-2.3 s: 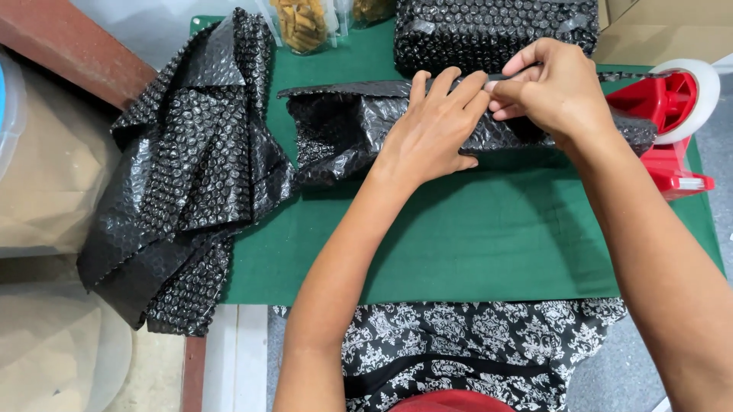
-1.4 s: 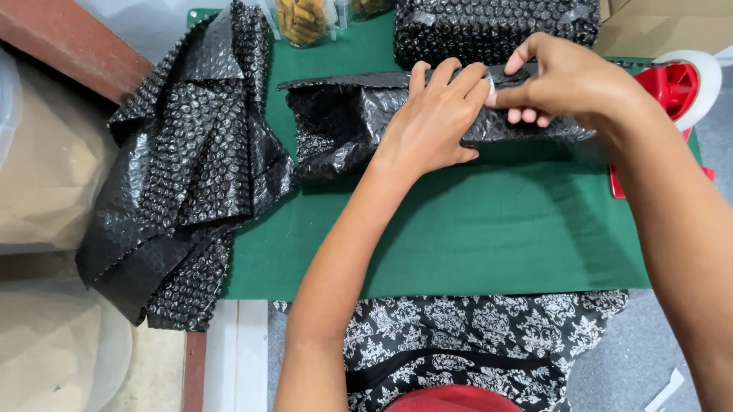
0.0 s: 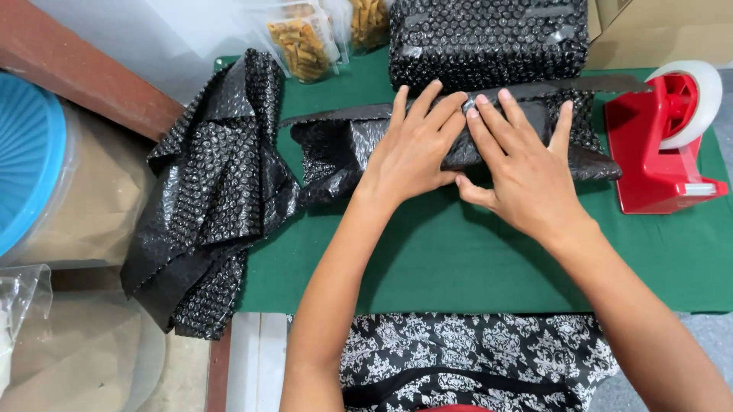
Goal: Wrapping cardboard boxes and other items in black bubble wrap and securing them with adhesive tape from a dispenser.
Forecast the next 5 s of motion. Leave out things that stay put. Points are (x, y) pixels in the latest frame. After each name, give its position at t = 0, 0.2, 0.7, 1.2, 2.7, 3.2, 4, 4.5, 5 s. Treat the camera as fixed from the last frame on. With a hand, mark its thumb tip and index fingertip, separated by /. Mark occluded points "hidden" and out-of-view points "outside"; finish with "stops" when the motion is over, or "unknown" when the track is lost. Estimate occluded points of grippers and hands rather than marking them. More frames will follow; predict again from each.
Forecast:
strip of clear tape: hidden hidden hidden hidden hidden (708, 181) (732, 192) (663, 123) (573, 90)
left hand: (452, 176)/(461, 110) (434, 182)/(410, 97) (526, 123)/(535, 77) (538, 118)/(548, 96) (540, 127)/(559, 102) (538, 127)/(559, 102) (535, 130)/(555, 105) (531, 112)/(537, 73) (537, 129)/(532, 101)
right hand: (459, 180)/(470, 113) (457, 178)/(471, 112) (463, 173)/(467, 120) (514, 156)/(514, 142) (703, 161)/(695, 166) (716, 189)/(720, 199) outside/(731, 198) (659, 134)/(675, 117) (584, 99)/(617, 80)

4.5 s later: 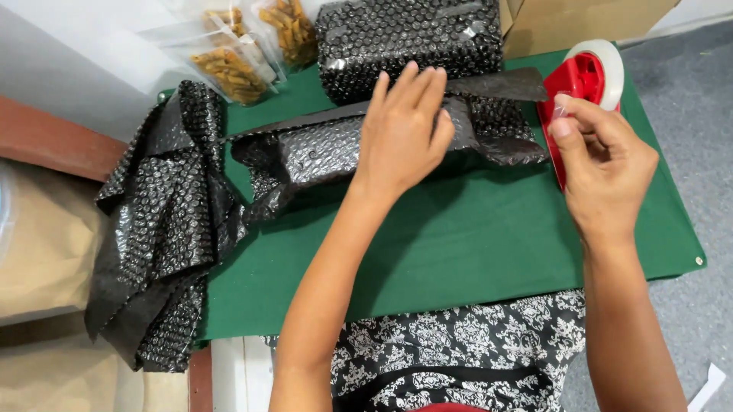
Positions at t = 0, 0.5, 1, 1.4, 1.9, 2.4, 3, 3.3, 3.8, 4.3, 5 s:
strip of clear tape: (560, 109) (482, 86) (465, 91) (463, 95) (466, 100) stops
left hand: (442, 112)/(442, 74) (452, 128)/(444, 101) (453, 130)/(445, 113) (453, 132)/(450, 107) (452, 133)/(448, 112) (453, 133)/(449, 110) (453, 132)/(457, 85) (459, 129)/(464, 90) (593, 164)/(585, 160) (601, 173)/(602, 149) (606, 174)/(598, 157)
right hand: (556, 120)/(569, 102) (489, 94)/(518, 71) (465, 94)/(490, 70) (461, 94)/(486, 73) (462, 100)/(475, 77) (458, 110)/(472, 94) (479, 146)/(466, 119) (512, 175)/(501, 166) (645, 128)/(647, 125) (620, 134)/(619, 139) (658, 153)/(655, 137)

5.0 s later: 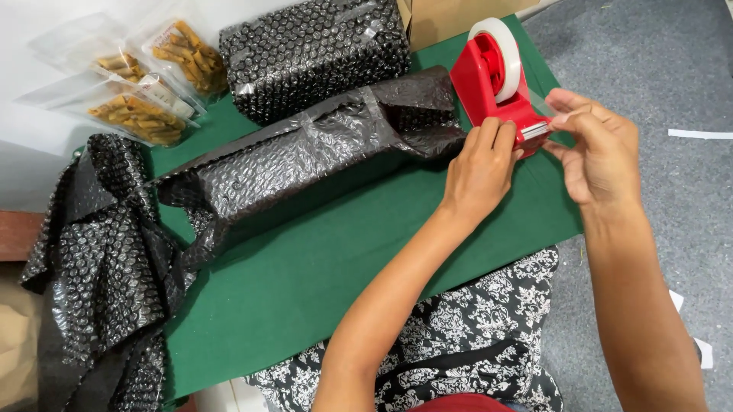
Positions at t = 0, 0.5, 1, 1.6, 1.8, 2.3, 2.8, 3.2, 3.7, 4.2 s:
long box in smooth black bubble wrap with open ends: (302, 159) (302, 159) (302, 159) (302, 159) (297, 159) (298, 165) (290, 171) (282, 176) stops
strip of clear tape: (543, 109) (540, 137) (560, 121) (423, 142) (346, 147) (206, 180) (178, 178) (186, 184) (184, 188) (190, 190)
left hand: (520, 149)/(508, 135) (519, 147)/(508, 133) (510, 149)/(505, 132) (339, 185)/(348, 175) (222, 176)/(200, 148) (203, 205)/(176, 191) (202, 209)/(172, 193) (199, 212)/(169, 197) (209, 210)/(160, 190) (211, 211)/(179, 189)
right hand: (556, 122)/(552, 107) (541, 144)/(547, 145) (568, 126)/(570, 125) (430, 151)/(444, 90) (349, 154)/(362, 115) (220, 190)/(232, 170) (188, 182)/(197, 169) (190, 186)/(201, 168) stops

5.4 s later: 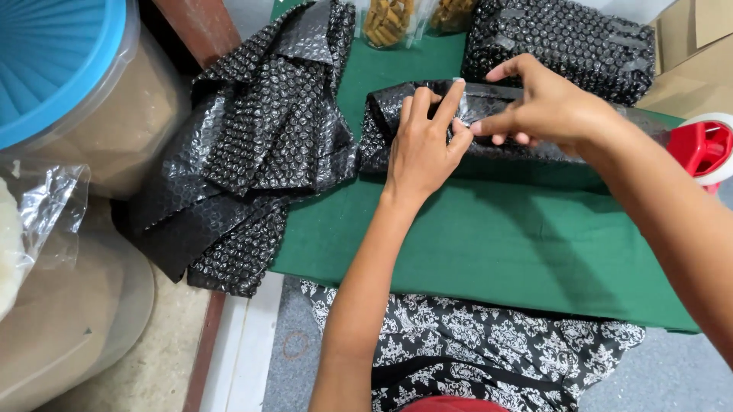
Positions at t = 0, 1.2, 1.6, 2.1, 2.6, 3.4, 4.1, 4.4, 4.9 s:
long box in smooth black bubble wrap with open ends: (512, 135) (577, 129) (575, 132) (600, 133) (592, 131) (575, 158) (582, 155) (575, 153) (565, 153)
strip of clear tape: (462, 105) (551, 83) hidden hidden hidden hidden hidden hidden hidden
left hand: (458, 125)/(459, 83) (576, 137)/(575, 85) (576, 155)/(565, 101) (579, 170)/(610, 76) (589, 151)/(613, 120) (567, 195)/(575, 190) (588, 187)/(592, 169) (579, 187)/(585, 171) (577, 187)/(581, 173)
right hand: (477, 132)/(490, 85) (586, 158)/(610, 118) (577, 159)/(602, 120) (609, 167)/(673, 92) (603, 187)/(659, 98) (594, 214)/(627, 183) (572, 207)/(585, 203) (569, 206)/(581, 203) (585, 193)/(591, 191)

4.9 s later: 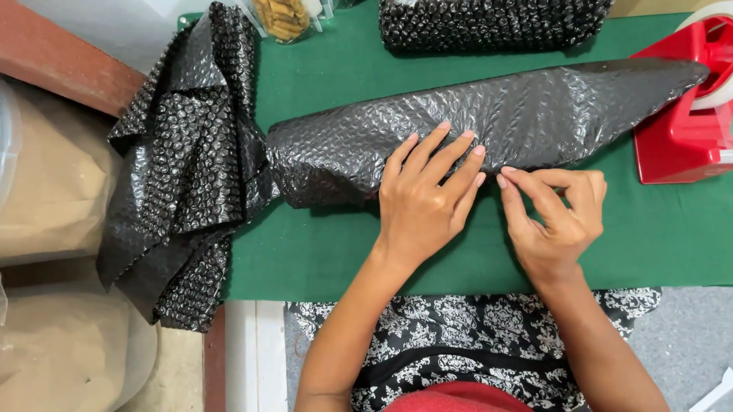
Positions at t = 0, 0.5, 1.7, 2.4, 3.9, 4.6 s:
left hand: (483, 171)/(484, 153) (479, 171)/(482, 155) (475, 171)/(479, 156) (473, 169)/(478, 155) (417, 208)/(374, 162) (396, 168)/(367, 114)
right hand: (504, 171)/(508, 168) (502, 181)/(504, 184) (499, 174)/(507, 173) (501, 178)/(502, 183) (509, 182)/(535, 133) (538, 173)/(591, 135)

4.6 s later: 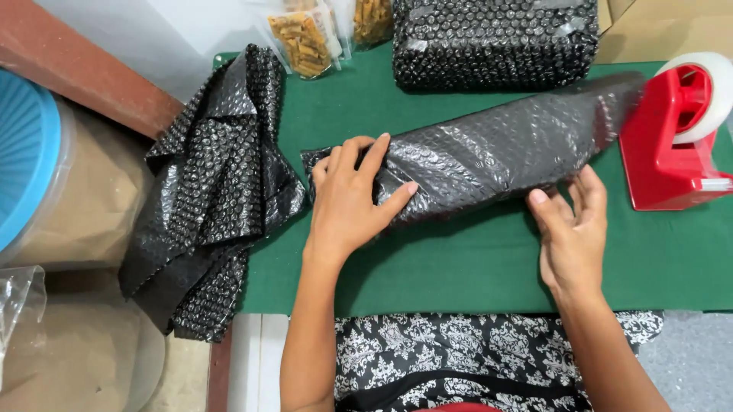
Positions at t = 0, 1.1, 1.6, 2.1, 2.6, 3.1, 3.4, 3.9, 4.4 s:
long box in smooth black bubble wrap with open ends: (470, 162) (474, 195) (478, 189) (430, 178) (422, 179) (419, 174) (433, 172) (457, 142) (445, 140)
taped black bubble-wrapped parcel: (495, 38) (495, 38) (495, 38) (495, 38) (495, 38) (507, 38) (506, 49) (563, 69) (565, 73)
left hand: (411, 186)/(386, 138) (448, 267)/(423, 206) (474, 288)/(426, 221) (424, 238)/(375, 170) (402, 234)/(363, 176) (400, 192)/(365, 146) (404, 167)/(366, 134) (435, 134)/(404, 94) (420, 128)/(395, 92)
right hand: (539, 195)/(586, 163) (498, 194)/(524, 139) (500, 207)/(518, 133) (447, 178)/(470, 114) (501, 105)/(516, 73) (503, 83)/outside (494, 92)/outside (514, 97)/(599, 30) (535, 101)/(624, 45)

